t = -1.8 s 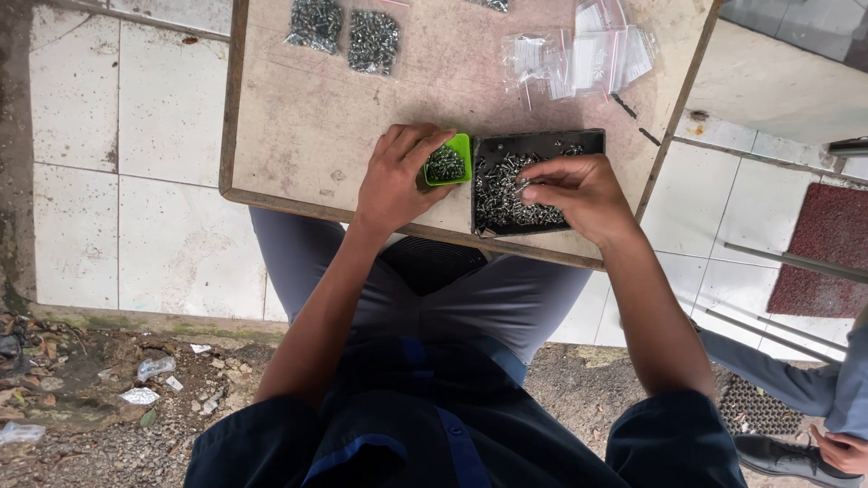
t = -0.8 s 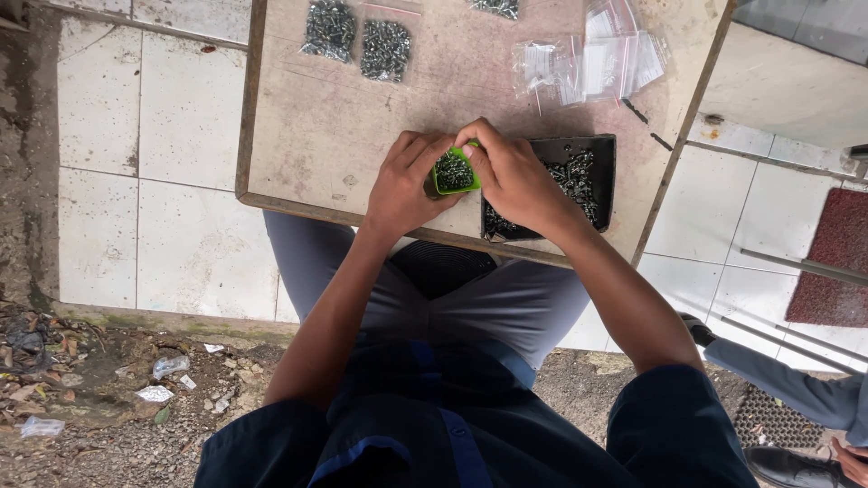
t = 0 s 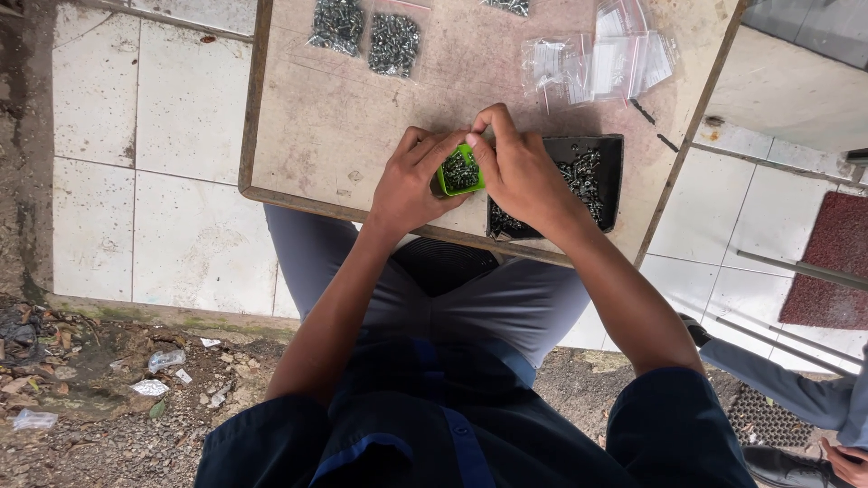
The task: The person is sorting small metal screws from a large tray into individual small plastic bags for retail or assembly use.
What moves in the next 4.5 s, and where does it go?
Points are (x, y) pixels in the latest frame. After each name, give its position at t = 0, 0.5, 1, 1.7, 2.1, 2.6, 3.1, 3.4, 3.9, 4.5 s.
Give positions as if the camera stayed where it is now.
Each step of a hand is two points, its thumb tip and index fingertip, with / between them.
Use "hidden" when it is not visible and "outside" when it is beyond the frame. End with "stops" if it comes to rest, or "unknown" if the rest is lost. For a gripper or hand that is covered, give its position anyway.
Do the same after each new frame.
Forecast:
left hand: (467, 189)/(467, 134) (467, 186)/(465, 135) (467, 186)/(465, 132) (469, 186)/(466, 135) (467, 186)/(465, 133) (466, 185)/(462, 135) (470, 182)/(463, 141) (469, 184)/(464, 142) (466, 186)/(464, 147) (475, 169)/(466, 125)
right hand: (470, 142)/(477, 136) (464, 161)/(462, 149) (467, 158)/(466, 148) (465, 145)/(459, 128) (476, 139)/(465, 122) (480, 137)/(480, 133) (471, 146)/(479, 152) (480, 148)/(490, 150) (470, 149)/(452, 143) (476, 152)/(464, 138)

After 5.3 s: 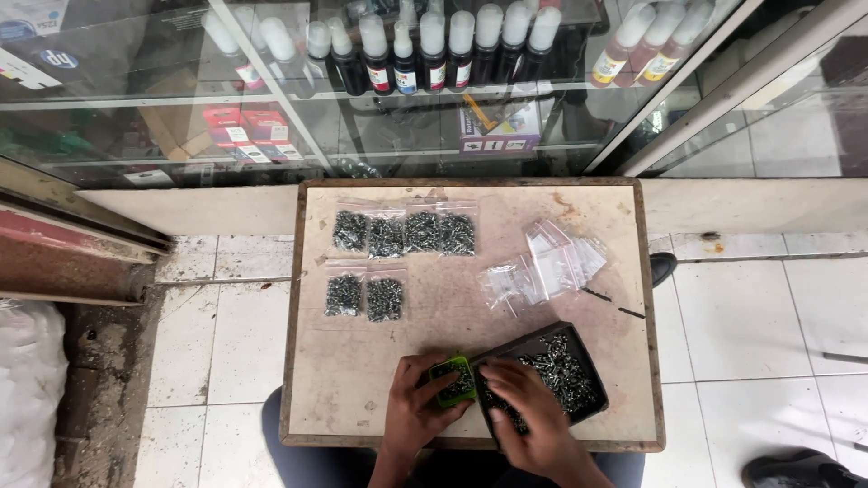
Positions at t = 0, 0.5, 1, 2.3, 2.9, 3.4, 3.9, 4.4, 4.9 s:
small green plastic cup: (452, 381) (440, 371) (439, 375) (436, 377) (439, 377) (436, 380) stops
left hand: (471, 397)/(457, 375) (459, 384)/(448, 365) (455, 388)/(448, 365) (452, 389)/(447, 370) (455, 390)/(444, 364) (451, 394)/(437, 358) (450, 395)/(431, 360) (452, 395)/(431, 350) (457, 391)/(430, 351)
right hand: (495, 410)/(489, 382) (493, 416)/(490, 379) (499, 396)/(481, 382) (520, 367)/(516, 378) (461, 385)/(472, 399) (443, 376)/(447, 379) (437, 380)/(430, 354) (445, 382)/(436, 350) (449, 384)/(439, 342)

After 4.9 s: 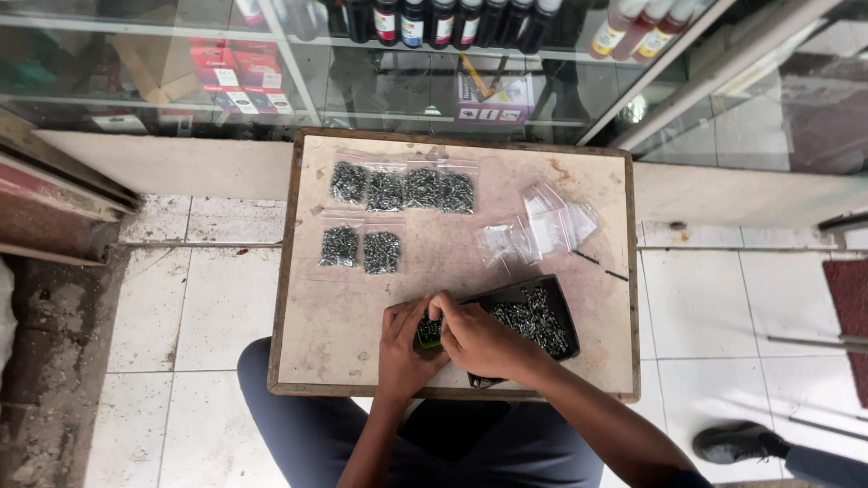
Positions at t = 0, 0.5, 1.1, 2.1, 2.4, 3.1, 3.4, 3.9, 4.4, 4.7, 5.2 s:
left hand: (451, 339)/(427, 298) (439, 339)/(424, 304) (433, 326)/(431, 296) (421, 323)/(423, 303) (428, 327)/(429, 299) (427, 329)/(428, 307) (443, 335)/(440, 312) (437, 332)/(439, 321) (428, 329)/(433, 310) (432, 334)/(437, 321) (429, 326)/(431, 328)
right hand: (446, 328)/(437, 289) (431, 318)/(426, 306) (433, 334)/(416, 302) (440, 325)/(436, 314) (435, 327)/(409, 304) (429, 317)/(413, 287) (446, 319)/(436, 313) (441, 323)/(426, 312) (445, 317)/(435, 325) (483, 318)/(479, 323) (504, 320)/(503, 323)

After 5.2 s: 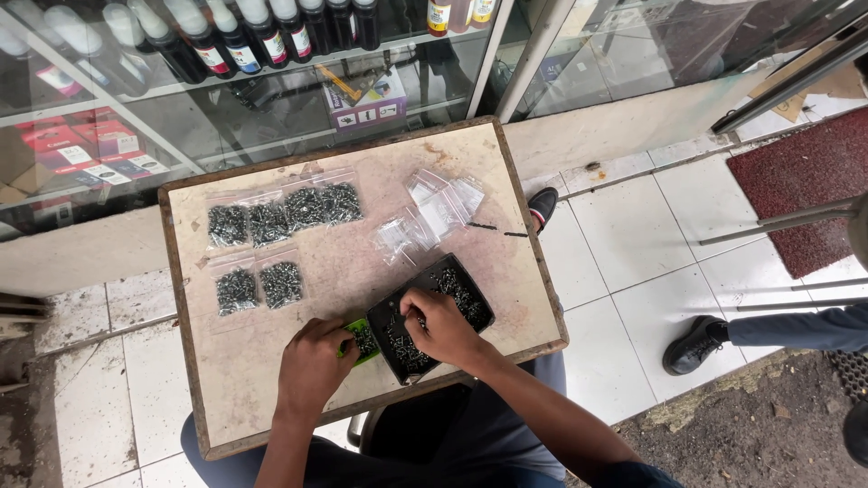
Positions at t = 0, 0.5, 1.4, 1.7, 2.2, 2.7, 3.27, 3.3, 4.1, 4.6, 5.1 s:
left hand: (346, 343)/(349, 344) (346, 344)/(347, 344) (342, 343)/(354, 331) (351, 346)/(353, 322) (353, 363)/(337, 329) (358, 362)/(339, 337) (356, 362)/(343, 347) (356, 361)/(343, 348) (357, 359)/(345, 354) stops
right hand: (409, 314)/(406, 317) (415, 313)/(410, 317) (415, 311)/(411, 317) (418, 310)/(409, 316) (383, 318)/(369, 324) (335, 329)/(328, 354) (336, 333)/(335, 360) (335, 334)/(334, 361) (336, 338)/(333, 364) (335, 343)/(333, 369) (333, 345)/(333, 371)

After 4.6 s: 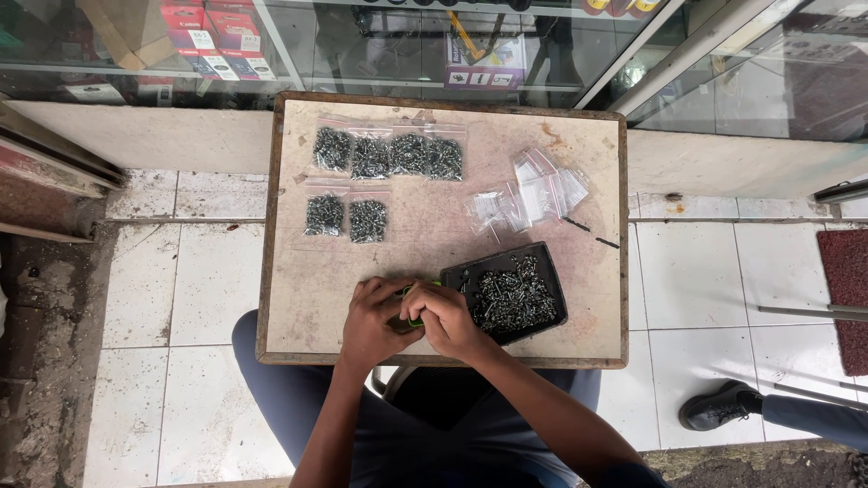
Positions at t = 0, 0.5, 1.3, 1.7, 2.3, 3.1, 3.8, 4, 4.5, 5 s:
left hand: (424, 318)/(414, 312) (427, 318)/(413, 314) (412, 305)/(402, 304) (415, 302)/(409, 291) (419, 304)/(416, 297) (410, 310)/(415, 299) (416, 307)/(413, 301) (418, 308)/(421, 300) (417, 308)/(422, 301) (414, 306)/(415, 303)
right hand: (422, 296)/(412, 320) (421, 297)/(412, 321) (414, 300)/(410, 317) (409, 304)/(406, 322) (402, 310)/(384, 321) (404, 309)/(385, 324) (406, 308)/(386, 321) (405, 308)/(387, 320) stops

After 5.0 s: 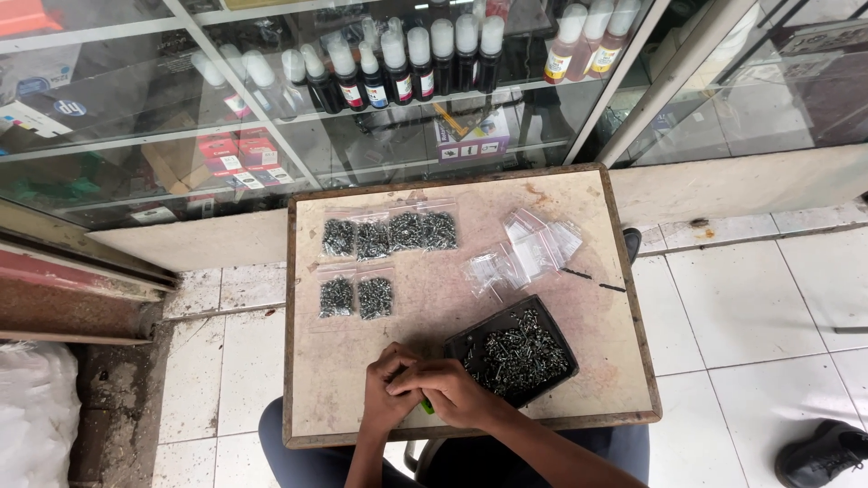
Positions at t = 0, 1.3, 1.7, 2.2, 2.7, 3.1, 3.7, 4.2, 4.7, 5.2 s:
small green plastic cup: (430, 393) (428, 392) (429, 392) (434, 386) (429, 381) (426, 378) (425, 381) (424, 384) (431, 369) (418, 369)
left hand: (423, 377)/(422, 374) (423, 383)/(421, 376) (410, 379)/(404, 373) (420, 387)/(419, 389) (416, 374)/(415, 376) (428, 380)/(425, 379) (427, 387)/(424, 383) (438, 391)/(421, 357) (429, 385)/(422, 364) (433, 383)/(417, 343)
right hand: (410, 379)/(391, 389) (408, 381)/(389, 393) (413, 383)/(392, 383) (459, 368)/(451, 333) (436, 373)/(426, 361) (430, 380)/(427, 378) (464, 374)/(436, 355) (426, 465)/(400, 487) (427, 393)/(380, 404) (481, 390)/(460, 349)

